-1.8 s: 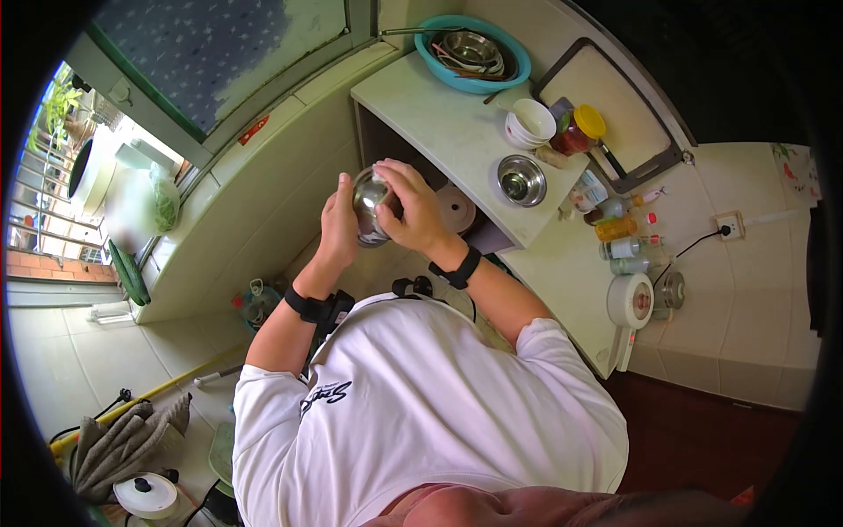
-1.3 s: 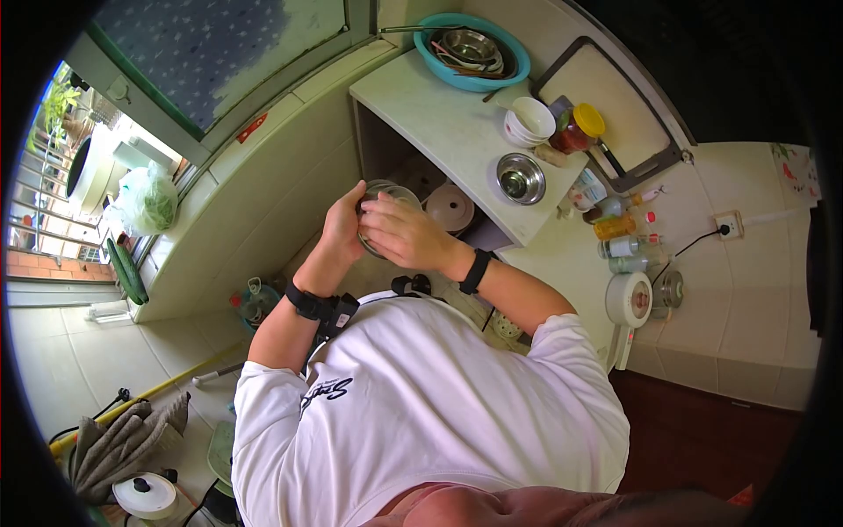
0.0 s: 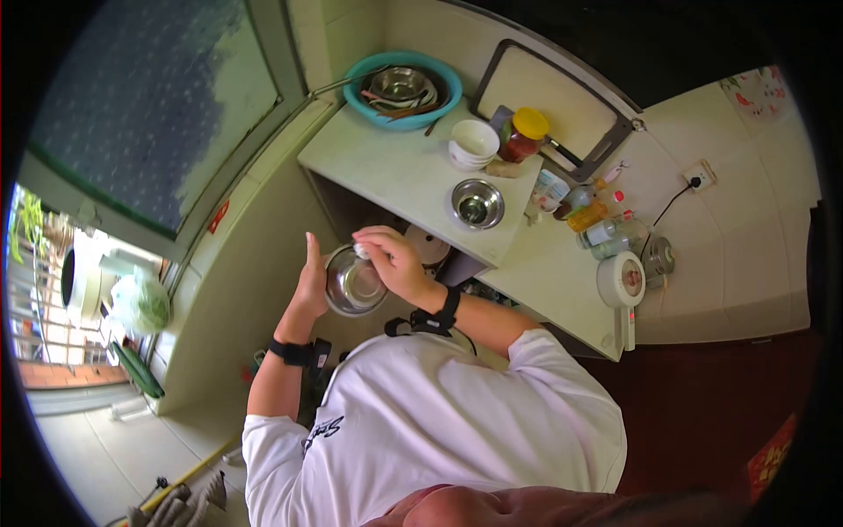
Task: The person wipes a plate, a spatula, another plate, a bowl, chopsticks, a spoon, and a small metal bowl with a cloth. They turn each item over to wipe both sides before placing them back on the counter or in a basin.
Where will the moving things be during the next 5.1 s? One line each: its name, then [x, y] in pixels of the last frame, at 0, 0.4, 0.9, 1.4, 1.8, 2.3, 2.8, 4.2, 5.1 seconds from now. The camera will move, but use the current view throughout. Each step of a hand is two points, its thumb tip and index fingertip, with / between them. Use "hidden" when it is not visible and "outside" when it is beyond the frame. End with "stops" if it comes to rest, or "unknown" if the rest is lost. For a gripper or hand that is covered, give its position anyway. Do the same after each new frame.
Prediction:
small steel bowl: [356, 281] [353, 89] [400, 80] stops
small steel bowl: [476, 204] [476, 204] [476, 204] [476, 204] [476, 204] [484, 199] [476, 200] [327, 259] [316, 226]
small white cloth: [362, 250] [500, 242] [532, 265] [528, 254] [534, 254] [513, 259] [478, 240] hidden hidden
left hand: [312, 231]/[352, 250] [372, 115]/[361, 117] [395, 88]/[394, 86] [466, 162]/[479, 147] [461, 223]/[461, 221] [478, 223]/[475, 220] [480, 228]/[477, 227] [317, 267]/[322, 252] [286, 243]/[299, 233]
right hand: [365, 246]/[358, 239] [498, 228]/[494, 227] [535, 252]/[532, 251] [532, 243]/[529, 242] [537, 241]/[533, 240] [515, 248]/[511, 248] [488, 226]/[484, 227] [328, 233]/[315, 208] [326, 287]/[304, 260]

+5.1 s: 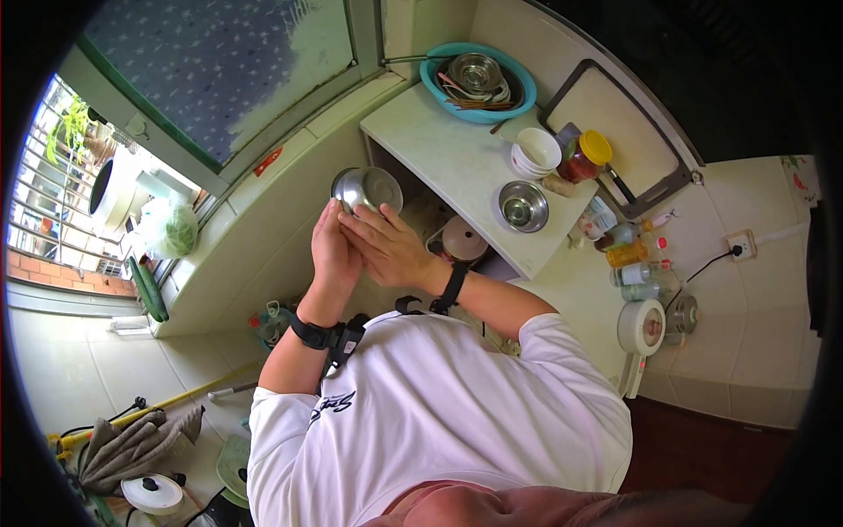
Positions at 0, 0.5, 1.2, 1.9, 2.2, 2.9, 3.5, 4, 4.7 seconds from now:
small steel bowl: [366, 192] [374, 185] [376, 204] [379, 237] [377, 222] [382, 220] [377, 229] [382, 229] [387, 253]
small white cloth: hidden hidden [419, 199] [374, 200] [388, 217] [414, 250] [373, 220] [377, 226] [383, 257]
left hand: [333, 201]/[348, 194] [334, 201]/[350, 198] [335, 202]/[353, 201] [352, 214]/[361, 236] [353, 230]/[356, 248] [387, 262]/[383, 241] [362, 224]/[366, 204] [361, 220]/[364, 203] [381, 228]/[383, 218]
right hand: [361, 254]/[346, 221] [364, 227]/[351, 195] [436, 181]/[417, 167] [377, 210]/[361, 186] [398, 179]/[366, 178] [400, 206]/[385, 220] [383, 254]/[379, 203] [383, 272]/[378, 235] [411, 261]/[395, 252]

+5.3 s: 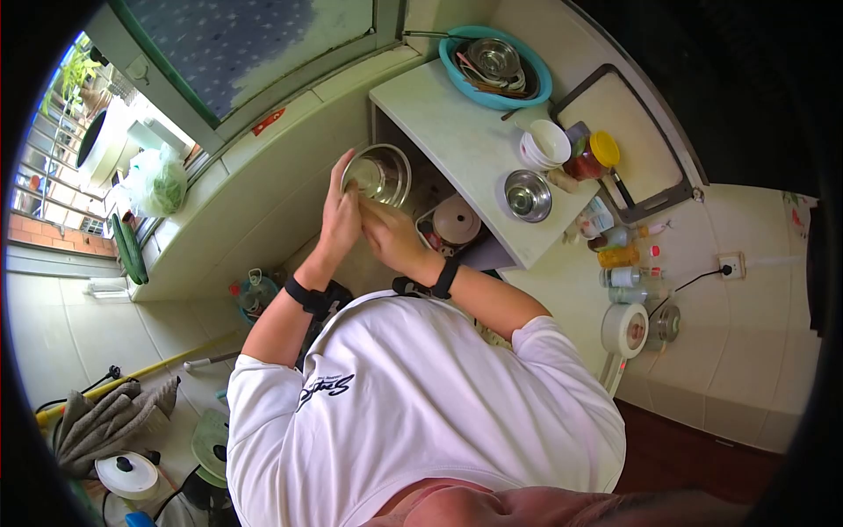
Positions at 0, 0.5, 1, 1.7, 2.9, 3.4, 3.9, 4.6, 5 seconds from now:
small steel bowl: [377, 178] [379, 227] [366, 202] [373, 230] [386, 212] [380, 214] [386, 221] [383, 204] [389, 204]
small white cloth: [367, 177] [375, 227] [361, 202] [368, 229] [381, 210] [366, 201] [349, 191] [409, 194] [403, 171]
left hand: [354, 182]/[350, 150] [368, 221]/[374, 204] [340, 204]/[351, 175] [355, 222]/[365, 201] [368, 194]/[373, 187] [361, 194]/[365, 192] [370, 212]/[376, 187] [357, 199]/[369, 172] [362, 201]/[378, 173]
right hand: [364, 223]/[355, 202] [403, 234]/[394, 229] [379, 233]/[366, 223] [395, 253]/[379, 229] [398, 250]/[395, 205] [383, 260]/[365, 238] [372, 207]/[357, 193] [401, 195]/[408, 170] [392, 180]/[409, 175]

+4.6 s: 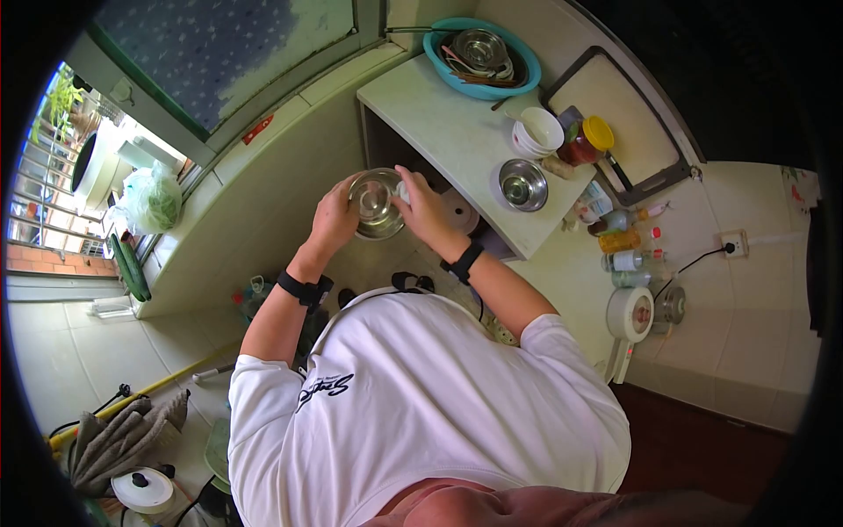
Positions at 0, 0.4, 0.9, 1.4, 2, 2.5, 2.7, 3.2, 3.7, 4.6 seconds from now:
small steel bowl: [377, 204] [382, 203] [371, 194] [370, 158] [378, 183] [393, 165] [365, 153] [385, 186] [371, 173] [352, 181]
small white cloth: [402, 192] [393, 169] [402, 181] [396, 165] [399, 155] [413, 192] [422, 182] [400, 169] [363, 194] [400, 204]
left hand: [349, 201]/[360, 173] [355, 202]/[368, 173] [346, 187]/[345, 160] [345, 174]/[337, 132] [349, 179]/[364, 135] [376, 210]/[382, 177] [362, 195]/[364, 188] [361, 172]/[376, 185] [340, 166]/[359, 164] [315, 168]/[332, 163]
right hand: [394, 193]/[399, 168] [383, 179]/[401, 173] [391, 180]/[393, 179] [381, 160]/[373, 169] [388, 155]/[389, 141] [404, 177]/[396, 180] [410, 172]/[400, 168] [408, 151]/[392, 141] [360, 195]/[359, 153] [399, 189]/[390, 176]

